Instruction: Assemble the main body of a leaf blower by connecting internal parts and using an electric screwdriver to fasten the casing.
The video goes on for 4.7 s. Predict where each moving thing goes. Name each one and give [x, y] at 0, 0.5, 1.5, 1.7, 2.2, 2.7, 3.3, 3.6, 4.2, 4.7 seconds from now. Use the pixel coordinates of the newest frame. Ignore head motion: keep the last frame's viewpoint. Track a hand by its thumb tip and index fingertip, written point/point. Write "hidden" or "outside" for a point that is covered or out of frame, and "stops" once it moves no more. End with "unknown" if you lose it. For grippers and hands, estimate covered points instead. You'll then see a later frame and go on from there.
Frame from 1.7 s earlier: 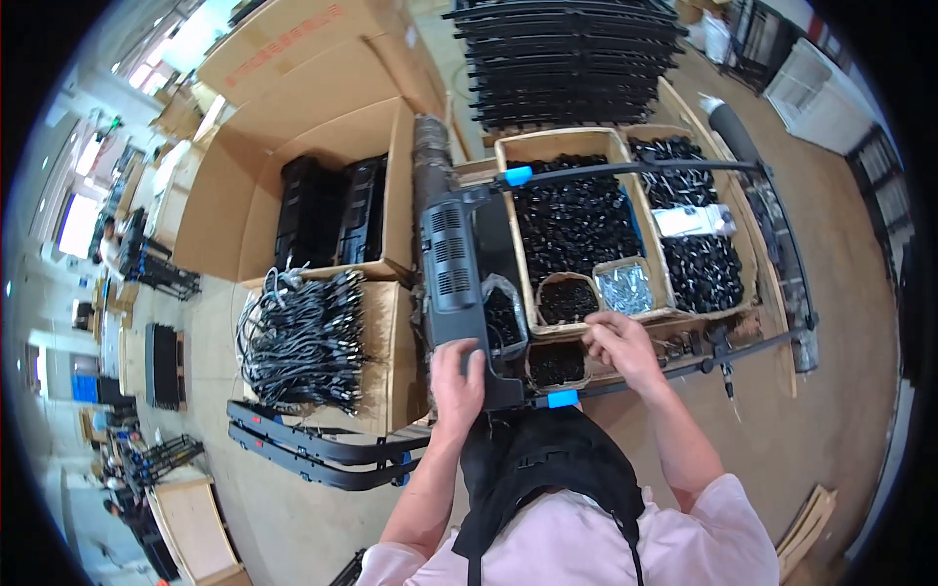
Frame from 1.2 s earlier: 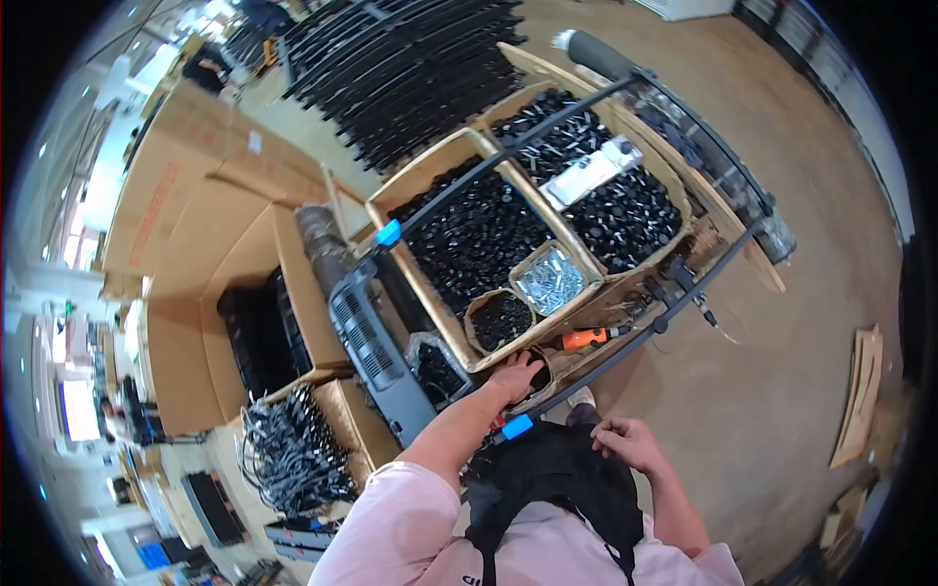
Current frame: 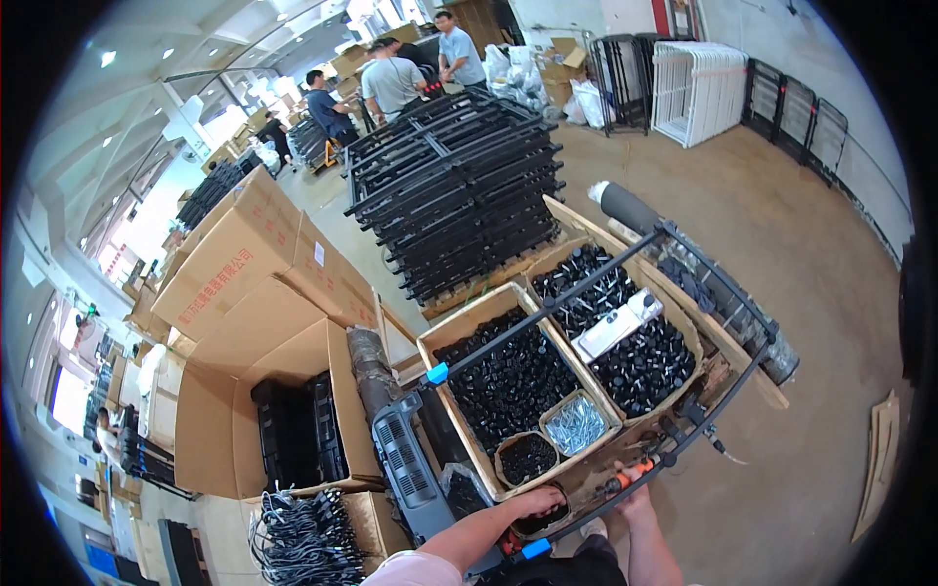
black vented plastic casing on tube frame: [412, 472] [412, 472] [412, 472] [412, 472] [412, 472] [412, 472] [434, 484] [434, 465] [446, 476] [446, 476]
orange power screwdriver: [630, 475] [659, 514] [607, 546] [586, 556] [522, 558] [434, 546] [366, 497] [365, 498] [368, 500] [381, 514]
handful of small black screws: hidden [552, 496] [538, 536] [526, 546] [496, 543] [458, 532] hidden hidden hidden [475, 544]
left hand: [564, 497]/[563, 506] [562, 485]/[561, 495] [523, 518]/[538, 515] [509, 528]/[522, 524] [475, 527]/[487, 523] [437, 517]/[449, 511] [402, 514]/[401, 505] [425, 507]/[416, 499] [444, 527]/[451, 521] [459, 527]/[476, 520]
right hand: [624, 470]/[618, 467] [647, 508]/[647, 510] [589, 544]/[590, 506] [568, 555]/[565, 520] [521, 555]/[513, 522] [456, 540]/[442, 510] [390, 500]/[381, 473] [390, 503]/[380, 478] [391, 503]/[383, 487] [403, 516]/[389, 488]

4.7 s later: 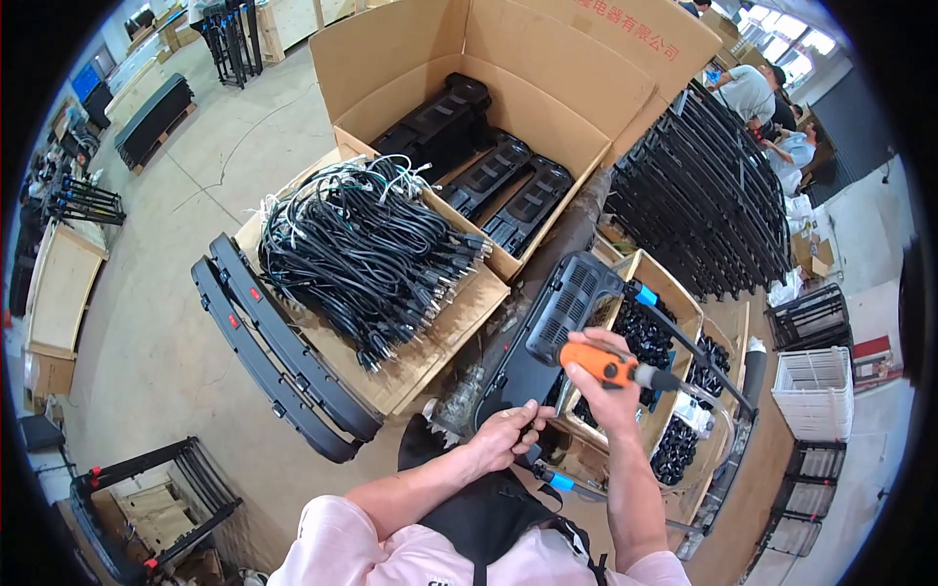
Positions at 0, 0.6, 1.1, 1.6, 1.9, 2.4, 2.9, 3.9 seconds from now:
orange power screwdriver: [601, 365] [619, 499] [606, 516] [587, 504] [568, 499] [565, 495] [579, 510] [546, 490]
handful of small black screws: [526, 429] [535, 468] hidden hidden hidden hidden [493, 481] [495, 485]
left hand: [536, 405]/[551, 414] [540, 437]/[554, 447] [514, 474]/[527, 482] [482, 426]/[464, 401] [481, 426]/[465, 405] [483, 447]/[493, 454] [502, 459]/[511, 465] [497, 464]/[511, 471]
right hand: [570, 370]/[588, 336] [593, 500]/[618, 473] [580, 517]/[601, 494] [562, 505]/[579, 480] [547, 500]/[560, 479] [543, 496]/[554, 476] [552, 510]/[569, 485] [522, 491]/[537, 464]

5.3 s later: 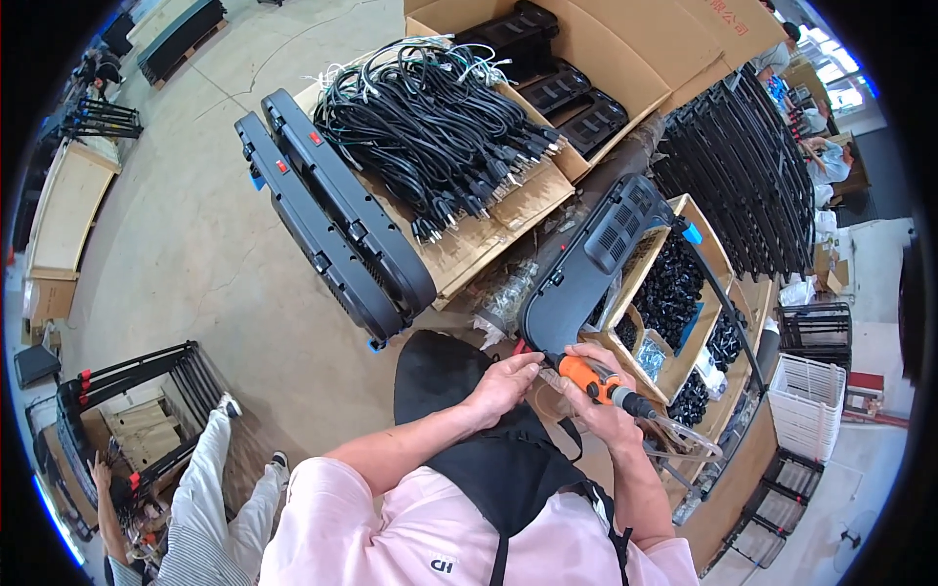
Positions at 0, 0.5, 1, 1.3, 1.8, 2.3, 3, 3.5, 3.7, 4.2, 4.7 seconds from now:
orange power screwdriver: [589, 379] [613, 358] [592, 307] [586, 302] [588, 298] [603, 315] [638, 441] [622, 447] [618, 444] [605, 413] [575, 397]
handful of small black screws: hidden hidden hidden [526, 363] hidden hidden [527, 417] [531, 415] [534, 410] [530, 391] hidden
left hand: [536, 367]/[544, 358] [549, 339]/[555, 325] [533, 321]/[542, 322] [524, 339]/[540, 347] [532, 355]/[543, 372] [541, 383]/[555, 394] [535, 391]/[548, 401] [538, 385]/[552, 398] [541, 381]/[555, 393] [537, 366]/[552, 370] [518, 346]/[519, 355]
right hand: [565, 383]/[576, 351] [583, 360]/[601, 324] [564, 311]/[574, 280] [558, 308]/[564, 284] [560, 306]/[568, 282] [572, 319]/[585, 284] [613, 441]/[638, 412] [594, 446]/[618, 419] [590, 444]/[614, 417] [578, 410]/[600, 381] [558, 391]/[570, 364]

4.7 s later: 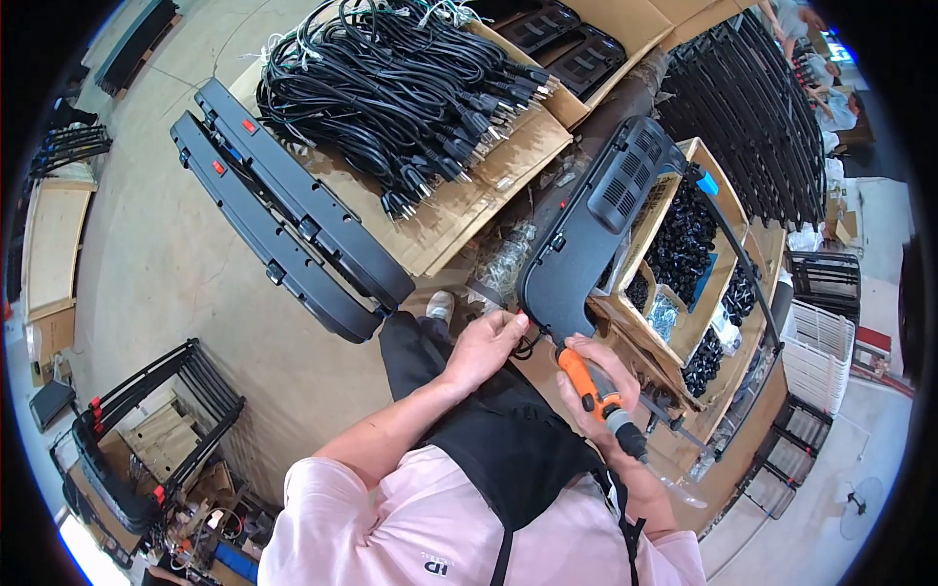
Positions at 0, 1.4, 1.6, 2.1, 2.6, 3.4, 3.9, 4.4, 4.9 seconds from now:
black vented plastic casing on tube frame: [595, 227] [595, 227] [595, 227] [595, 227] [589, 265] [567, 211] [559, 210] stops
orange power screwdriver: [586, 385] [585, 366] [587, 363] [629, 373] [678, 434] [660, 411] [676, 425] [670, 411] [688, 431]
left hand: [522, 319]/[524, 327] [634, 431]/[641, 401] [624, 424]/[627, 412] [574, 392]/[574, 358] [540, 327]/[523, 321] [525, 284]/[510, 287] [502, 314]/[492, 313] [524, 331]/[528, 322] [530, 329]/[536, 325]
right hand: [567, 376]/[581, 348] [590, 394]/[594, 343] [570, 373]/[584, 346] [613, 382]/[627, 343] [688, 430]/[687, 407] [668, 406]/[668, 385] [682, 420]/[682, 395] [668, 410]/[674, 378] [686, 429]/[693, 399]

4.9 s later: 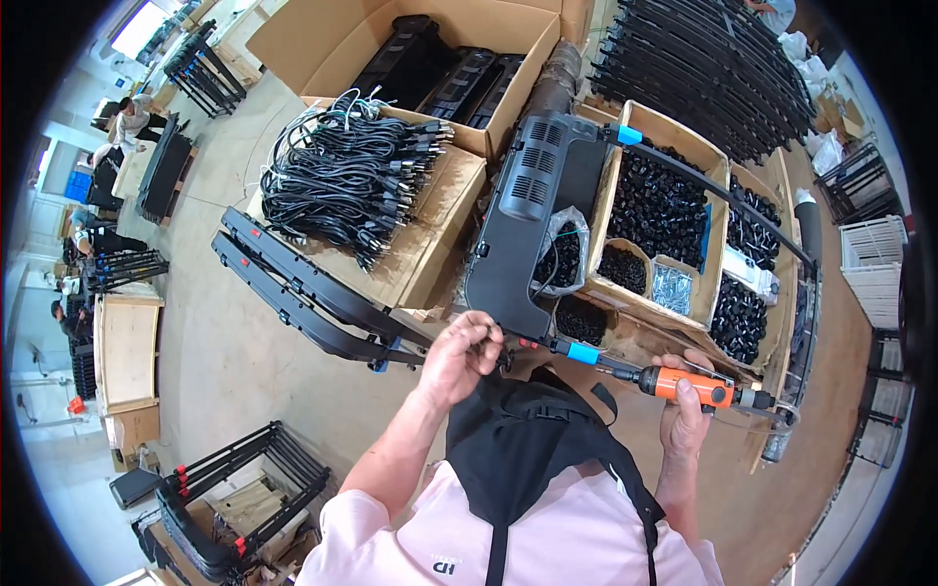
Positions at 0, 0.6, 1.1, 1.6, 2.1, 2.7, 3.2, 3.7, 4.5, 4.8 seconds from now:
orange power screwdriver: [692, 387] [690, 364] [679, 256] [690, 136] [644, 101] [633, 112] [632, 114] [639, 100] [626, 88] [610, 80]
handful of small black screws: [478, 349] [552, 376] [577, 265] [613, 197] [605, 207] [607, 210] [605, 208] [600, 191] [587, 154] [586, 155]
left hand: [481, 326]/[487, 322] [545, 334]/[560, 349] [575, 234]/[588, 246] [605, 176]/[624, 185] [599, 191]/[615, 198] [604, 192]/[619, 201] [603, 191]/[616, 200] [599, 172]/[613, 177] [572, 135]/[585, 132] [572, 141]/[590, 140]
right hand: [684, 384]/[690, 350] [670, 366]/[680, 320] [652, 261]/[670, 226] [663, 137]/[680, 115] [622, 105]/[628, 87] [609, 116]/[611, 102] [610, 120]/[611, 107] [615, 106]/[623, 89] [603, 100]/[607, 76] [588, 88]/[595, 70]

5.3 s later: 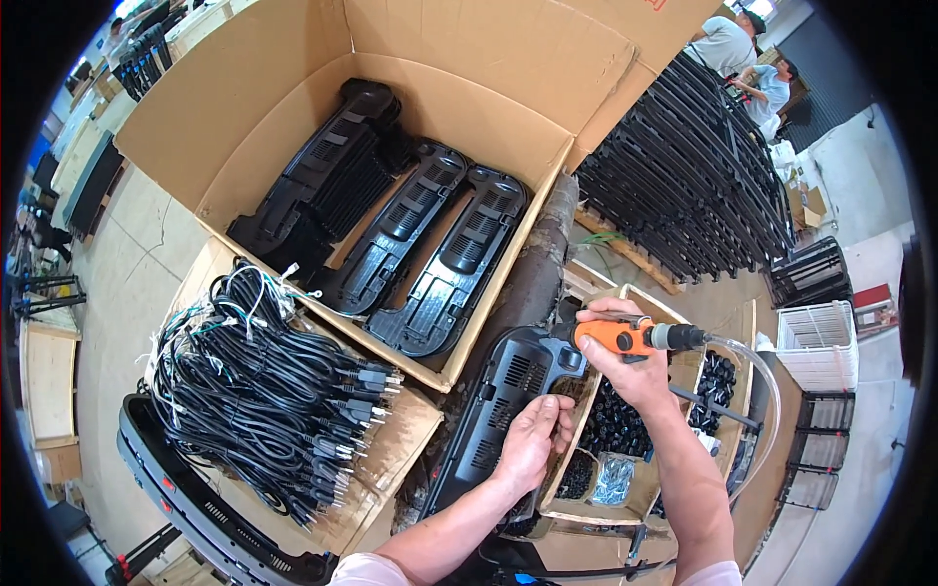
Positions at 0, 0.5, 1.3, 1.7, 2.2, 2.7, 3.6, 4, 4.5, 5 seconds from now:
orange power screwdriver: [616, 337] [614, 316] [633, 302] [625, 300] [632, 304] [627, 307] [613, 310] [629, 304] [565, 343] [537, 350]
left hand: [552, 400]/[570, 406] [600, 285]/[602, 272] [647, 318]/[622, 300] [639, 316]/[618, 298] [644, 313]/[624, 300] [645, 315]/[620, 308] [544, 331]/[537, 321] [549, 329]/[536, 321] [481, 367]/[484, 355] [478, 362]/[479, 354]
right hand: [585, 341]/[596, 308] [574, 330]/[580, 309] [571, 325]/[587, 307] [567, 328]/[582, 311] [571, 321]/[587, 308] [571, 321]/[585, 311] [579, 324]/[581, 289] [592, 319]/[594, 281] [525, 363]/[521, 322] [506, 372]/[502, 336]

